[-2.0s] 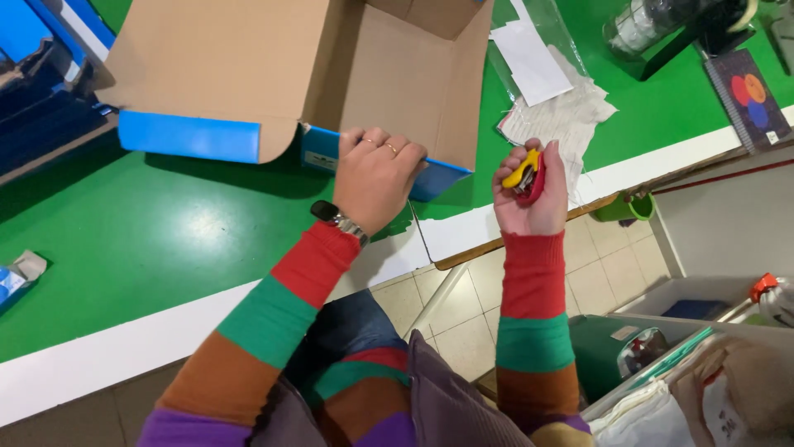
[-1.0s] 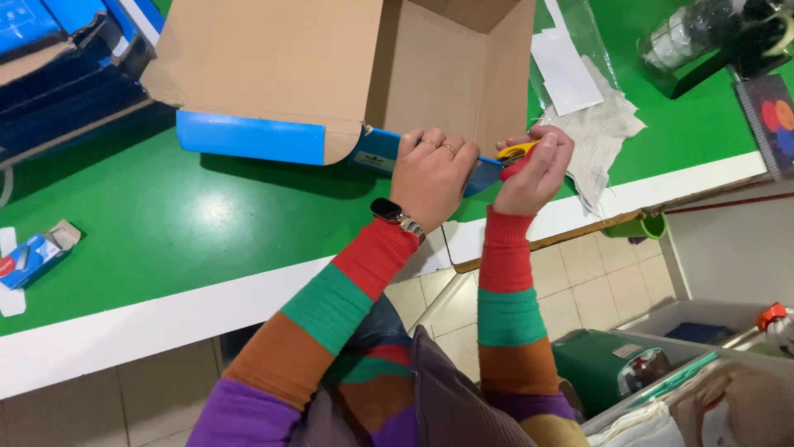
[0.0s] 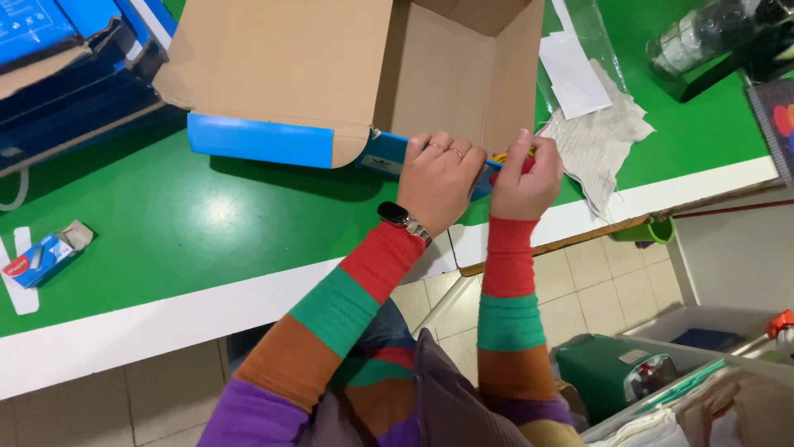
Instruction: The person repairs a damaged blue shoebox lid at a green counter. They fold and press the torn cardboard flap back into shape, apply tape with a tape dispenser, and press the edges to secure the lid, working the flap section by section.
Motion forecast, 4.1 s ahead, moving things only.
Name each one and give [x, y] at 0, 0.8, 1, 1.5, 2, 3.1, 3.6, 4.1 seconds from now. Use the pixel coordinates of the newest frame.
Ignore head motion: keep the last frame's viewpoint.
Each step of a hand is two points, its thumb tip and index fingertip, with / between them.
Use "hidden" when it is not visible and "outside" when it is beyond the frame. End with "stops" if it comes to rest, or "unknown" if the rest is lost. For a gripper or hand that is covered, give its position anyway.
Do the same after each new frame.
blue shoebox with hinged lid: [372, 81] [379, 64] [380, 70] [392, 76] [393, 74] [389, 65] [391, 62] [393, 60]
red and yellow mini stapler: [515, 163] [516, 159] [512, 164] [525, 170] [444, 137] [464, 146] stops
left hand: [478, 163]/[477, 159] [494, 187]/[485, 154] [484, 186]/[485, 143] [431, 150]/[426, 151] [418, 136]/[419, 137] [421, 144]/[416, 139] stops
right hand: [524, 133]/[518, 150] [520, 133]/[513, 146] [521, 137]/[518, 146] [572, 140]/[543, 152] [467, 109]/[456, 116] [469, 119]/[467, 121] [466, 113]/[466, 117] [474, 109]/[469, 125]

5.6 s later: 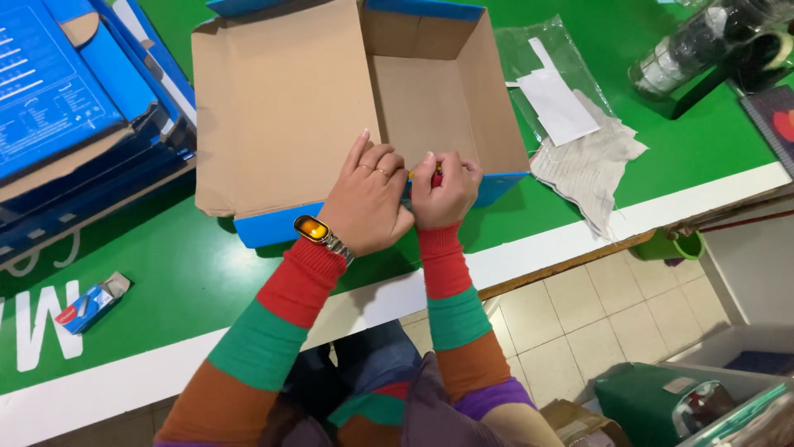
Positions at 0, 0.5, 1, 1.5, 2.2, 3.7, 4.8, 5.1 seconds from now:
blue shoebox with hinged lid: [366, 114] [367, 120] [376, 123] [372, 224] [369, 237] [356, 201] [331, 181] [358, 206]
red and yellow mini stapler: [431, 178] [444, 186] [594, 229] hidden hidden hidden hidden hidden
left hand: [403, 203]/[400, 174] [402, 204]/[407, 173] [404, 195]/[406, 185] [301, 340]/[321, 324] [155, 344]/[227, 301] [192, 165]/[14, 95] [113, 182]/[90, 135] [112, 198]/[68, 86]
right hand: [429, 155]/[430, 165] [432, 149]/[438, 159] [595, 201]/[588, 202] [522, 204]/[527, 183] [538, 200]/[536, 185] [507, 111]/[555, 53] [544, 73]/[552, 33] [541, 77]/[538, 28]

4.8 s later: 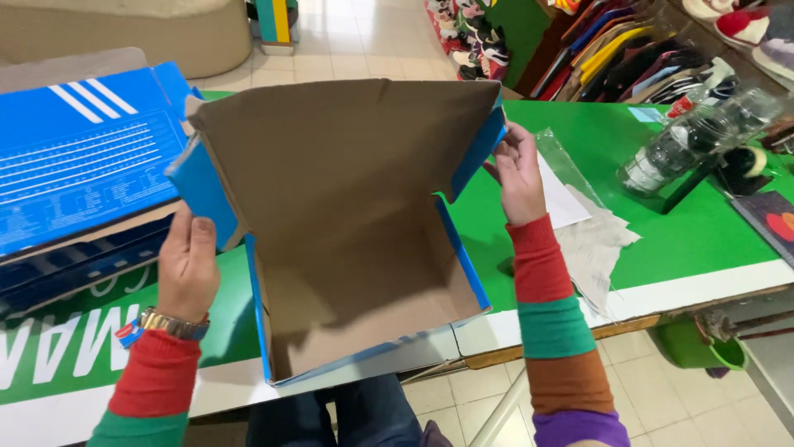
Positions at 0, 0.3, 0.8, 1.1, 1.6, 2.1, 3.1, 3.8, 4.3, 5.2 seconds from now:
blue shoebox with hinged lid: [347, 223] [374, 233] [378, 232] [374, 237] [370, 257] [359, 247] [340, 203] [349, 215] [353, 214] [368, 250]
left hand: [208, 215]/[200, 187] [218, 212]/[205, 155] [253, 207]/[190, 144] [261, 217]/[188, 136] [255, 222]/[221, 181] [253, 218]/[197, 193] [325, 274]/[277, 232] [325, 282]/[254, 232] [320, 293]/[310, 251] [313, 299]/[284, 265]
right hand: [501, 153]/[506, 128] [492, 153]/[492, 124] [480, 133]/[508, 106] [500, 124]/[509, 102] [527, 162]/[507, 126] [397, 239]/[402, 193] [352, 229]/[352, 191] [339, 257]/[325, 250] [346, 290]/[333, 265] [477, 115]/[474, 91]

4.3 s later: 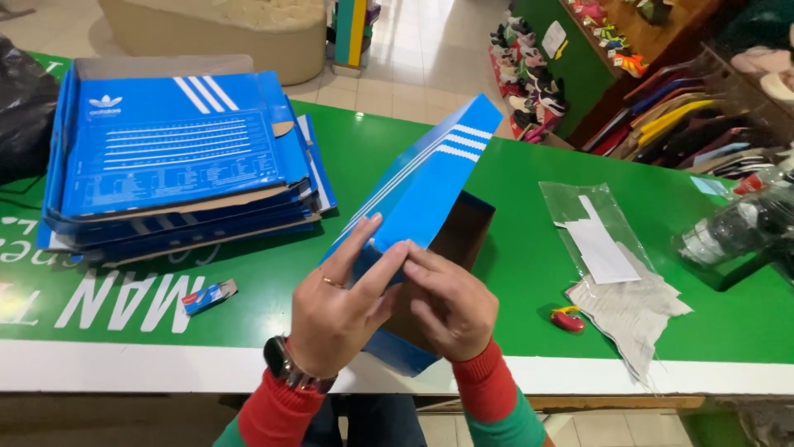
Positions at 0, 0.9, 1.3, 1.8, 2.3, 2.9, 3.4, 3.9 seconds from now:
blue shoebox with hinged lid: [422, 223] [411, 261] [415, 267] [388, 273] [392, 268] [391, 235] [407, 243] [407, 243]
left hand: [394, 287]/[404, 245] [387, 291]/[376, 253] [384, 304]/[377, 266] [315, 304]/[314, 269] unknown
right hand: [415, 290]/[413, 262] [556, 152]/[557, 129] [568, 160]/[569, 144] [562, 197]/[557, 190] [556, 262]/[571, 229] [520, 358]/[532, 335] [523, 350]/[525, 333] [531, 348]/[525, 329]

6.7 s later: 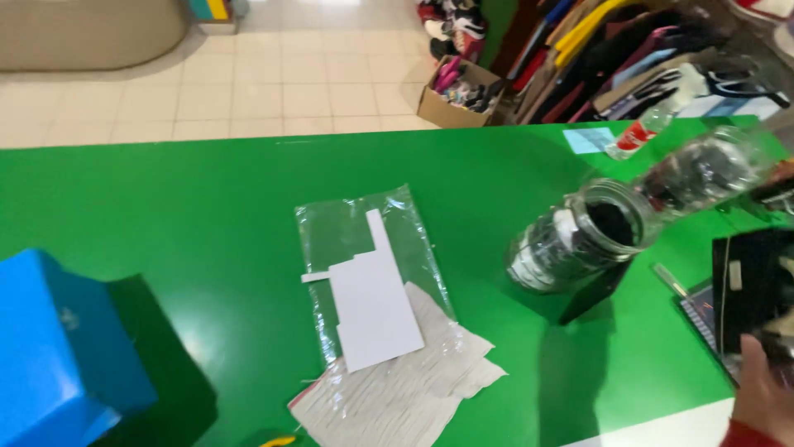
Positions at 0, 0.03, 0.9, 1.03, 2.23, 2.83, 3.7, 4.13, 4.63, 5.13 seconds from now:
blue shoebox with hinged lid: [62, 354] [62, 354] [62, 354] [62, 354] outside outside outside outside outside outside
black tape dispenser: [757, 296] [749, 309] [250, 446] outside outside stops
right hand: [744, 351]/[758, 350] [745, 364]/[749, 363] outside outside outside unknown

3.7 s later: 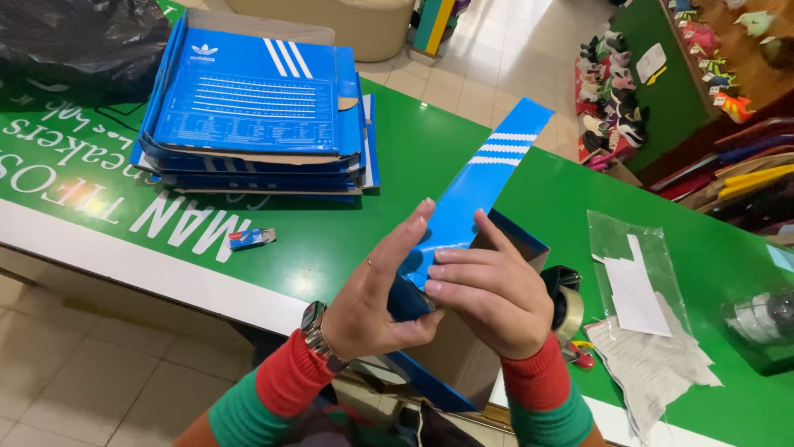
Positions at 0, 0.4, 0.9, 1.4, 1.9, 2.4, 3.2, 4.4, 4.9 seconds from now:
blue shoebox with hinged lid: [465, 255] [467, 258] [459, 253] [467, 253] [462, 258] [448, 246] [433, 205] [411, 204] [415, 204]
left hand: [437, 313]/[419, 220] [440, 314]/[439, 254] [442, 290]/[428, 247] [442, 314]/[449, 260] [428, 298]/[434, 277] [439, 310]/[447, 292] [469, 254]/[487, 236] [460, 248]/[471, 233] [459, 249]/[472, 233]
right hand: [435, 292]/[431, 287] [434, 305]/[439, 291] [440, 290]/[447, 275] [457, 310]/[461, 295] [456, 334]/[475, 299] [473, 376]/[470, 356] [504, 253]/[497, 235] [560, 332]/[558, 333] [575, 344]/[572, 344]

